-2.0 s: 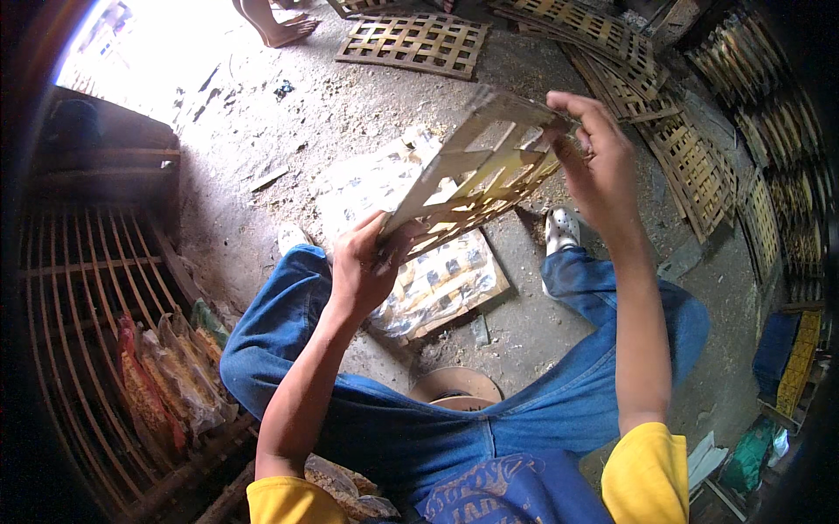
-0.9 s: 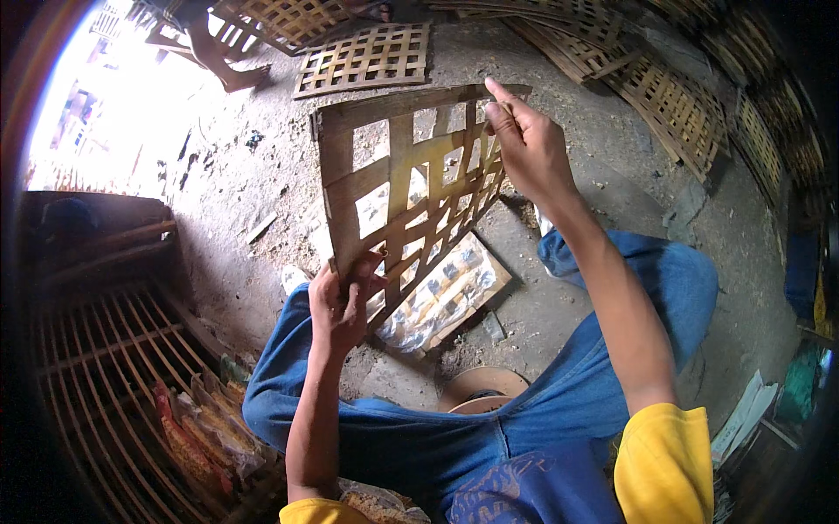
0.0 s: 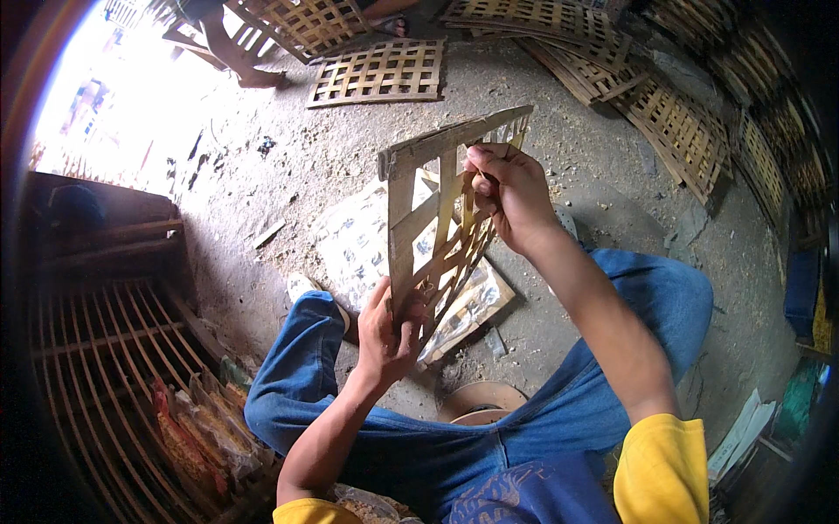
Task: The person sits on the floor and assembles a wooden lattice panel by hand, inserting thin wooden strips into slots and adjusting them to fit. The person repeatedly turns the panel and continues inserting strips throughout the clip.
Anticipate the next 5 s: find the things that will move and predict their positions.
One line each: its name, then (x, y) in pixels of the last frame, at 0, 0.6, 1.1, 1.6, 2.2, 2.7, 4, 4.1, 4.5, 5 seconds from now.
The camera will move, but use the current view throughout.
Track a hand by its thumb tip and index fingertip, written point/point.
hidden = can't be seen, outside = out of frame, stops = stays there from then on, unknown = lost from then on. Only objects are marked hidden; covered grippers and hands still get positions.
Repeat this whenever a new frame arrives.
woven bamboo lattice panel: (450, 223) (456, 216) (419, 214) (426, 211) (435, 211) (434, 213) (441, 224) (435, 221) (445, 225) (448, 220)
small thin bamboo strip: (478, 172) (495, 162) (570, 110) (508, 117) (578, 104) (537, 110) (468, 144) (463, 146) (470, 148) (518, 137)
left hand: (409, 313)/(414, 300) (404, 293)/(412, 289) (360, 268)/(373, 272) (364, 273)/(377, 277) (371, 277)/(380, 277) (380, 281)/(389, 282) (391, 296)/(402, 290) (386, 294)/(398, 290) (394, 298)/(403, 292) (379, 295)/(390, 291)
right hand: (474, 150)/(471, 151) (498, 149)/(498, 151) (566, 108)/(566, 114) (514, 126)/(506, 125) (573, 111)/(565, 104) (539, 117)/(519, 114) (475, 157)/(484, 157) (470, 159)/(480, 157) (469, 159)/(479, 161) (516, 138)/(519, 141)

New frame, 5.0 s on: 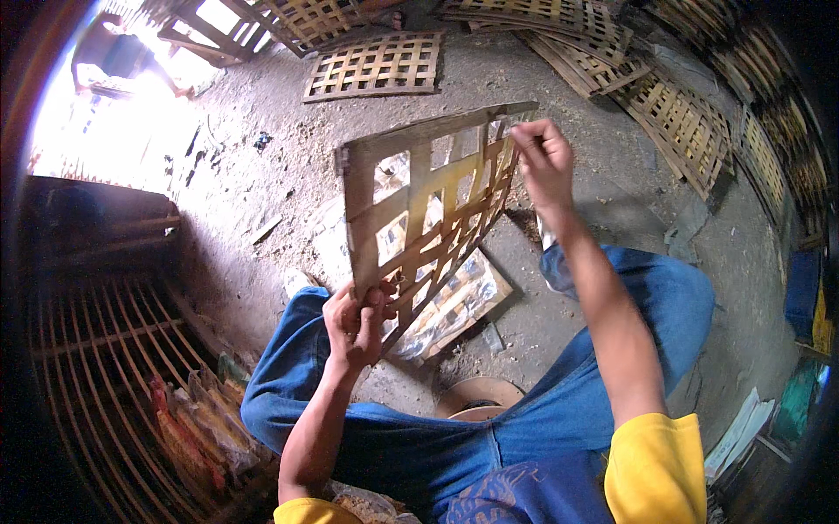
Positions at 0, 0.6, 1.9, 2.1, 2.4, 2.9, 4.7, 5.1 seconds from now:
small thin bamboo strip: (513, 131) (503, 137) (504, 147) (535, 149) (502, 152) (515, 150) (612, 153) (624, 149)
left hand: (371, 292)/(382, 289) (371, 289)/(385, 296) (370, 292)/(384, 299) (372, 293)/(386, 298) (369, 291)/(384, 298) (369, 291)/(382, 298) (360, 282)/(374, 288) (358, 278)/(371, 286)
right hand: (511, 132)/(514, 135) (499, 143)/(504, 153) (500, 153)/(508, 160) (529, 151)/(535, 160) (502, 157)/(510, 162) (518, 153)/(526, 161) (615, 150)/(608, 151) (622, 150)/(623, 162)

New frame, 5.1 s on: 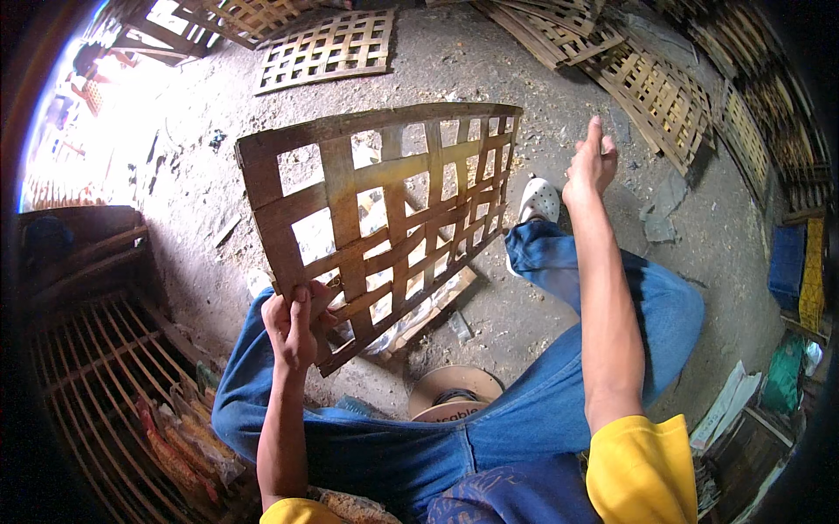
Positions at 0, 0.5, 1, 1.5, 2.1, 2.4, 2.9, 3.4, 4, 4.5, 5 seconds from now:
small thin bamboo strip: (596, 123) (488, 116) (463, 130) (467, 130) (479, 130) (470, 132) (501, 138) (489, 133) (532, 114) (638, 104) (628, 102)
left hand: (299, 288)/(317, 293) (301, 298)/(320, 299) (308, 304)/(329, 305) (311, 309)/(330, 310) (297, 302)/(319, 305) (305, 309)/(318, 306) (296, 306)/(317, 306) (305, 319)/(322, 317) (305, 303)/(314, 300) (312, 294)/(322, 297) (309, 291)/(321, 289)
right hand: (594, 125)/(595, 137) (490, 127)/(489, 106) (462, 138)/(467, 137) (467, 135)/(469, 139) (484, 135)/(487, 135) (470, 139)/(472, 143) (499, 138)/(501, 137) (488, 137)/(492, 141) (535, 118)/(537, 117) (632, 95)/(636, 99) (623, 104)/(632, 90)

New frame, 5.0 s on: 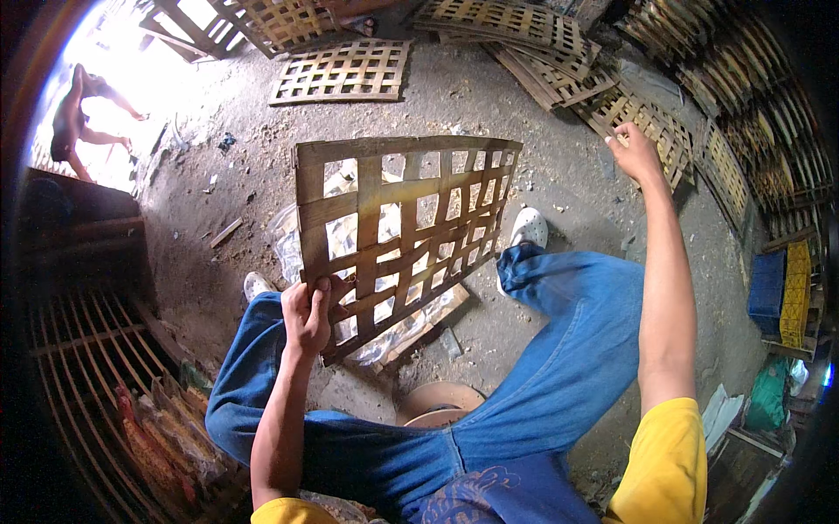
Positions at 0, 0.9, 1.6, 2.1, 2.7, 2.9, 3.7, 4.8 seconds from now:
woven bamboo lattice panel: (408, 229) (409, 233) (404, 243) (403, 240) (406, 244) (405, 245) (404, 245) (394, 240)
small thin bamboo strip: (611, 138) (613, 141) (467, 150) (407, 171) (424, 164) (424, 164) (433, 164) (478, 162)
left hand: (322, 282)/(331, 284) (326, 284)/(335, 288) (333, 299)/(340, 302) (341, 302)/(352, 304) (343, 304)/(353, 303) (340, 299)/(351, 301) (342, 307)/(354, 308) (323, 290)/(334, 295)
right hand: (607, 139)/(616, 128) (619, 131)/(634, 128) (471, 158)/(471, 137) (412, 184)/(421, 171) (427, 173)/(434, 175) (429, 169)/(438, 174) (433, 171)/(443, 177) (479, 160)/(483, 161)

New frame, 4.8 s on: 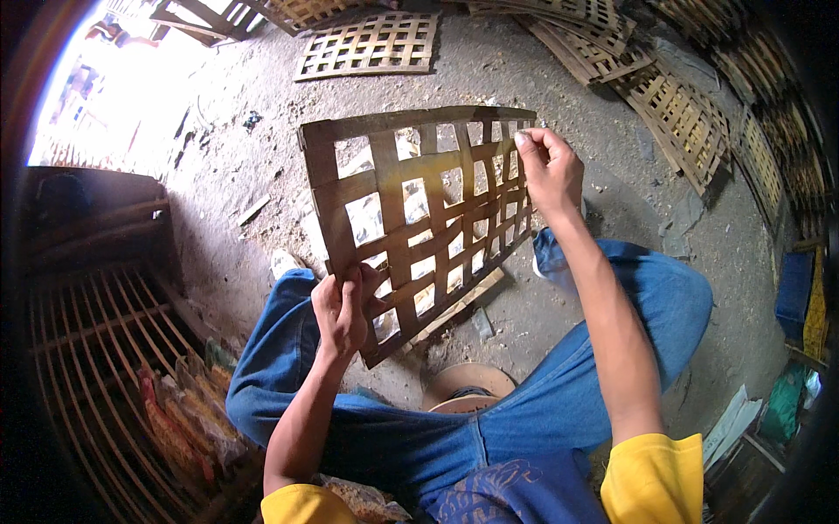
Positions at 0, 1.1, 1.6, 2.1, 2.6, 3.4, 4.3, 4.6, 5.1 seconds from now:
woven bamboo lattice panel: (429, 219) (442, 225) (434, 222) (441, 220) (445, 221) (447, 221) (456, 238) (455, 228) (438, 215)
small thin bamboo strip: (519, 138) (494, 139) (499, 141) (495, 131) (534, 132) (517, 129) (474, 142) (475, 146) (534, 124)
left hand: (352, 272)/(364, 276) (373, 290)/(384, 293) (359, 286)/(370, 289) (367, 285)/(375, 286) (370, 285)/(379, 287) (372, 288)/(383, 286) (420, 327)/(429, 307) (403, 316)/(413, 302) (366, 274)/(374, 276)
right hand: (520, 136)/(524, 137) (496, 147)/(499, 143) (501, 146)/(505, 148) (491, 142)/(495, 148) (512, 131)/(510, 142) (499, 137)/(512, 118) (469, 149)/(492, 132) (476, 147)/(498, 139) (532, 139)/(537, 127)

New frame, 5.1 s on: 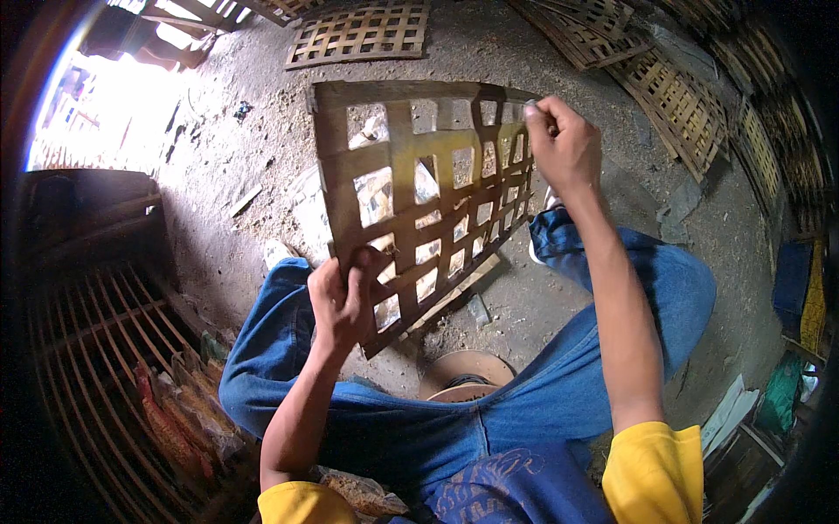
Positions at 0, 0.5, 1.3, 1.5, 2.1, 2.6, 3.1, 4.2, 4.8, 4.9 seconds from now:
woven bamboo lattice panel: (433, 199) (406, 183) (399, 212) (396, 213) (402, 202) (399, 202) (394, 208) (409, 209) (397, 218) (399, 218)
small thin bamboo strip: (531, 106) (500, 168) (429, 314) (428, 308) (426, 298) (464, 272) (467, 265) (586, 145) (489, 211) (470, 241)
left hand: (359, 261)/(367, 263) (318, 218)/(337, 221) (373, 247)/(376, 255) (375, 247)/(377, 254) (375, 251)/(377, 248) (370, 248)/(375, 251) (360, 240)/(371, 246) (328, 215)/(348, 223) stops
right hand: (529, 122)/(534, 109) (497, 170)/(505, 151) (438, 321)/(439, 310) (439, 311)/(440, 303) (434, 300)/(445, 292) (465, 276)/(470, 272) (472, 271)/(478, 265) (593, 143)/(582, 145) (488, 214)/(490, 219) (476, 247)/(475, 240)

